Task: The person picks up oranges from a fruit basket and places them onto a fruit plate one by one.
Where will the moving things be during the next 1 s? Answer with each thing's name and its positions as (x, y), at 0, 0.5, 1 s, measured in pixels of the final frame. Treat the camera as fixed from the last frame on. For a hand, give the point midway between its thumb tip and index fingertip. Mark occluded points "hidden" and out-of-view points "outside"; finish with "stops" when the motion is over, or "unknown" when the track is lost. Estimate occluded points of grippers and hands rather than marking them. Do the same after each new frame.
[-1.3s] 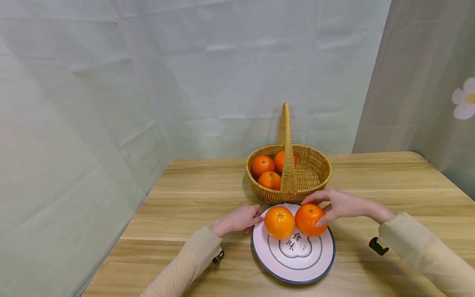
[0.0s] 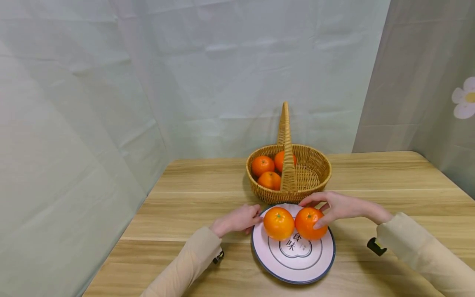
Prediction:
right hand: (300, 216) (301, 211) (303, 201)

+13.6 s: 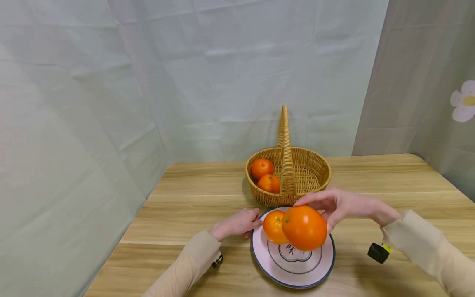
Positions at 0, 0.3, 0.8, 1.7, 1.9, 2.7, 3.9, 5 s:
large orange: (304, 228) (303, 241) (299, 258) (299, 266) (299, 265) (302, 266) (307, 264) (306, 260)
right hand: (303, 217) (301, 230) (296, 249) (294, 262) (294, 261) (296, 262) (303, 260) (303, 261)

